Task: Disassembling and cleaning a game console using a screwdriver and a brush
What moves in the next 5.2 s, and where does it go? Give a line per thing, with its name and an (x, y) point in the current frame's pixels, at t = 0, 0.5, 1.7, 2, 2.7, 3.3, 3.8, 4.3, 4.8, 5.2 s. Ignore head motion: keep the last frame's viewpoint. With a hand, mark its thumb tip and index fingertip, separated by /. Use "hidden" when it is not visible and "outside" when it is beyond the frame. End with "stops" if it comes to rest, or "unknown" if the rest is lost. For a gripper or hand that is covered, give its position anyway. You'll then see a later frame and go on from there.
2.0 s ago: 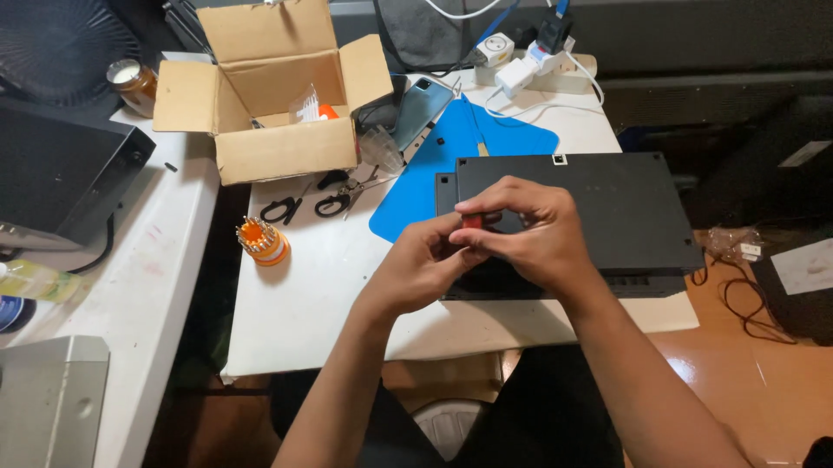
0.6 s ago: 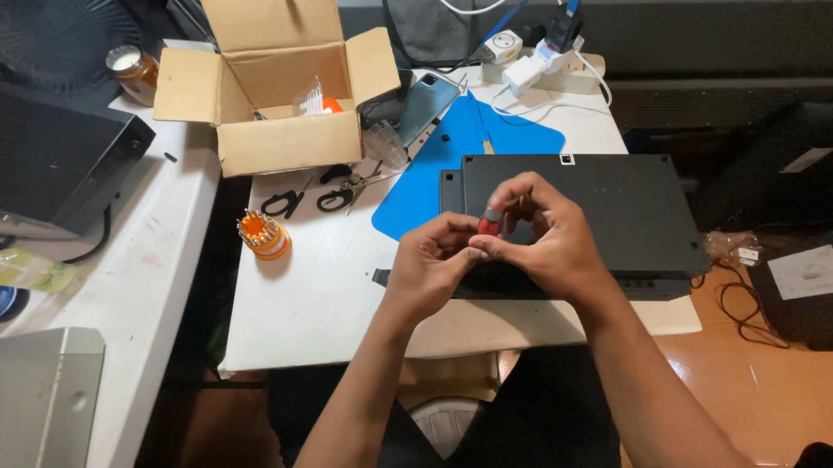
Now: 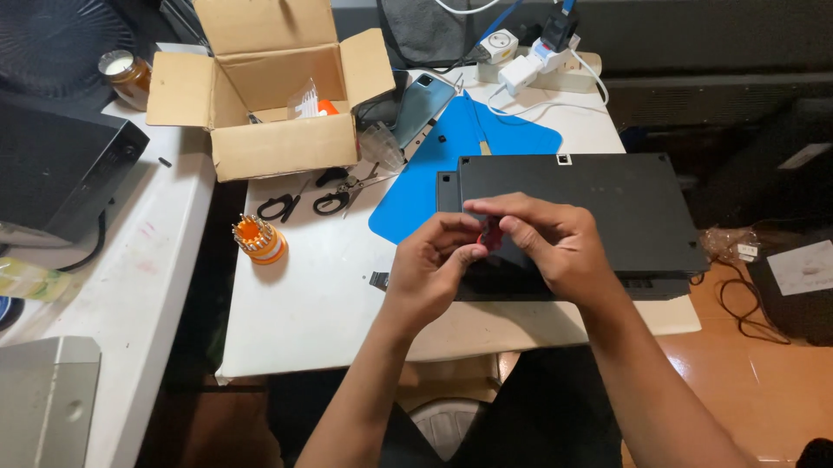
red-handled screwdriver: (489, 235) (476, 242) (480, 227) (481, 223) (478, 244) (477, 250) (388, 211) hidden hidden hidden
left hand: (482, 246)/(480, 223) (473, 257)/(489, 256) (474, 254)/(471, 236) (465, 247)/(469, 233) (475, 258)/(486, 238) (483, 268)/(481, 247) (391, 225)/(386, 201) (432, 158)/(432, 147) (438, 149)/(437, 143) (439, 135)/(435, 137)
right hand: (498, 219)/(477, 210) (473, 245)/(461, 228) (472, 246)/(466, 230) (485, 226)/(466, 208) (481, 253)/(467, 231) (477, 257)/(474, 236) (478, 221)/(470, 218) (488, 203)/(479, 204) (475, 166)/(467, 166) (489, 167)/(477, 163)

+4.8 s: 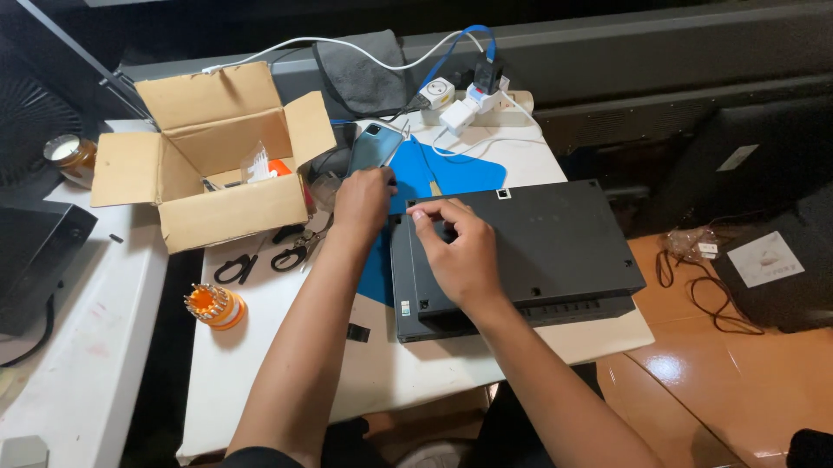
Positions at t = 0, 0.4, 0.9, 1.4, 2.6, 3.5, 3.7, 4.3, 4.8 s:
small black square screw cover: hidden (382, 182) (415, 298) (425, 300) hidden hidden hidden hidden hidden
left hand: (393, 191)/(392, 186) (386, 181)/(384, 184) (415, 301)/(421, 293) (421, 302)/(426, 297) (423, 312)/(425, 301) (385, 298)/(402, 286) (371, 238)/(381, 229) (380, 178)/(383, 176) (374, 167)/(380, 166)
right hand: (416, 213)/(408, 213) (429, 212)/(417, 210) (430, 261)/(421, 260) (434, 316)/(435, 307) (435, 311)/(430, 305) (434, 309)/(429, 313) (429, 302)/(420, 310) (420, 280)/(418, 287) (414, 273)/(412, 277)

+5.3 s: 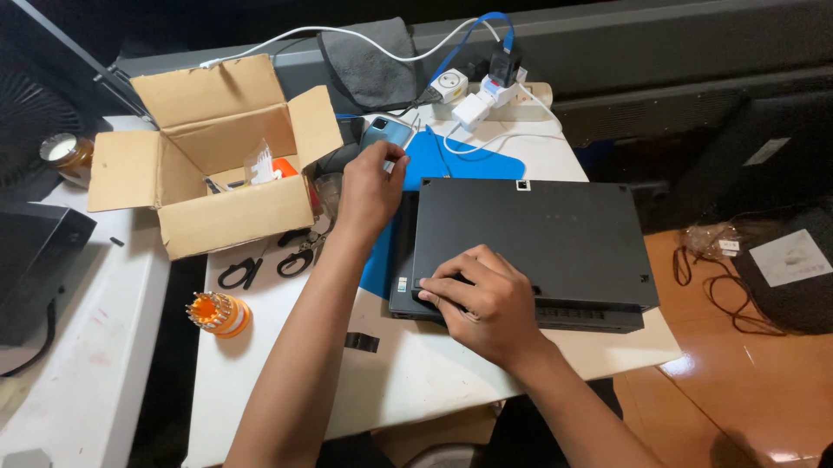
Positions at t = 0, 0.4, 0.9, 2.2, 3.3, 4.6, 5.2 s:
small black square screw cover: (400, 156) (423, 181) hidden hidden (429, 184) stops
left hand: (403, 157)/(399, 158) (422, 177)/(427, 173) (423, 178)/(422, 179) (421, 180)/(431, 184) (401, 211)/(415, 182) (403, 206)/(422, 182) (348, 213)/(364, 195)
right hand: (430, 284)/(425, 291) (427, 286)/(425, 291) (427, 288)/(431, 295) (428, 289)/(430, 293) (431, 263)/(432, 250) (435, 203)/(433, 182) (428, 210)/(430, 185)

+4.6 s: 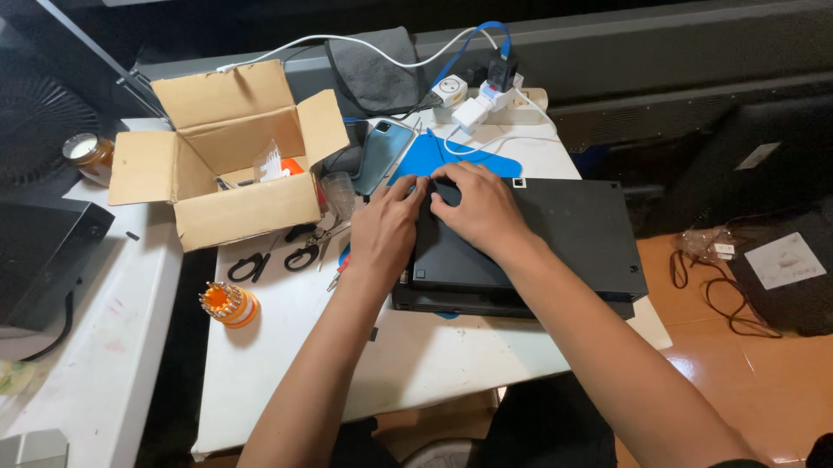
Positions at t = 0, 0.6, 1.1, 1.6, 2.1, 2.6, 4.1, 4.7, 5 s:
small black square screw cover: hidden hidden hidden hidden (449, 222) (533, 275) (540, 282) hidden hidden
left hand: (406, 201)/(424, 179) (354, 208)/(369, 190) (363, 218)/(371, 204) (369, 215)/(367, 212) (447, 233)/(452, 216) (522, 281)/(531, 267) (526, 291)/(532, 293) (531, 291)/(531, 292) (538, 293)/(529, 297)
right hand: (436, 198)/(434, 179) (430, 205)/(432, 182) (430, 214)/(429, 182) (418, 225)/(427, 192) (524, 258)/(518, 244) (535, 283)/(537, 274) (543, 286)/(548, 287) (541, 285)/(545, 284) (543, 292)/(542, 292)

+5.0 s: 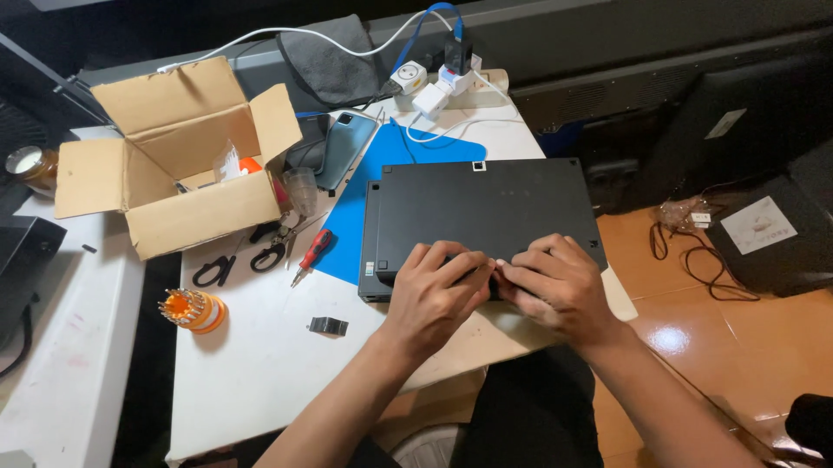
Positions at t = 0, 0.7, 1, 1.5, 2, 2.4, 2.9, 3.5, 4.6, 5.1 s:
left hand: (494, 275)/(485, 279) (487, 268)/(486, 267) (487, 268)/(501, 261) (595, 259)/(595, 247) (586, 258)/(591, 245) (591, 262)/(584, 254) (588, 269)/(589, 248) (589, 270)/(588, 246) (584, 269)/(587, 250) (371, 249)/(382, 243)
right hand: (499, 274)/(499, 274) (508, 257)/(509, 248) (601, 253)/(596, 240) (601, 252)/(596, 232) (597, 254)/(596, 239) (590, 255)/(600, 259) (597, 258)/(602, 247) (591, 255)/(596, 240) (615, 260)/(618, 253) (393, 242)/(390, 240)

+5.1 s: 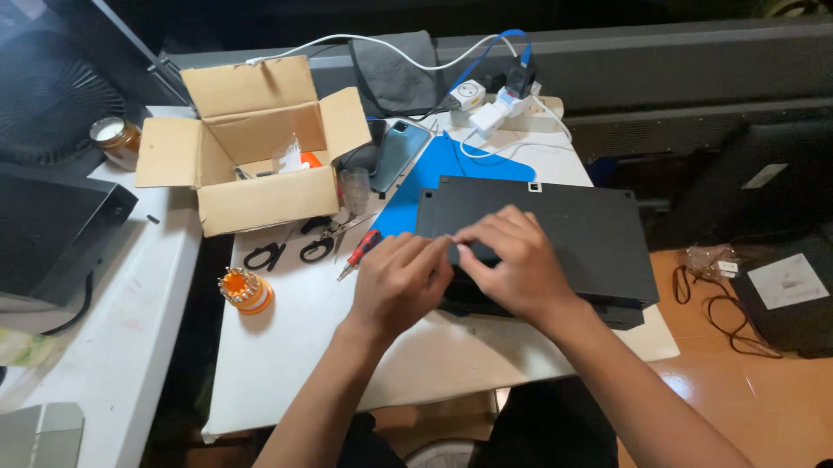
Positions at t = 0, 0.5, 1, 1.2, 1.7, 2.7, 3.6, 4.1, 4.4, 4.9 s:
small black square screw cover: hidden hidden hidden (410, 177) (637, 191) (628, 188) hidden hidden (634, 193) hidden
left hand: (439, 249)/(452, 245) (362, 226)/(368, 216) (374, 223)/(380, 213) (391, 229)/(402, 219) (567, 231)/(582, 226) (604, 228)/(610, 226) stops
right hand: (460, 245)/(459, 242) (395, 195)/(397, 194) (388, 195)/(396, 196) (414, 180)/(414, 181) (642, 195)/(639, 188) (632, 191)/(629, 194) (625, 191)/(615, 190) (628, 193)/(617, 197) (628, 183)/(612, 190) (627, 192)/(618, 190)

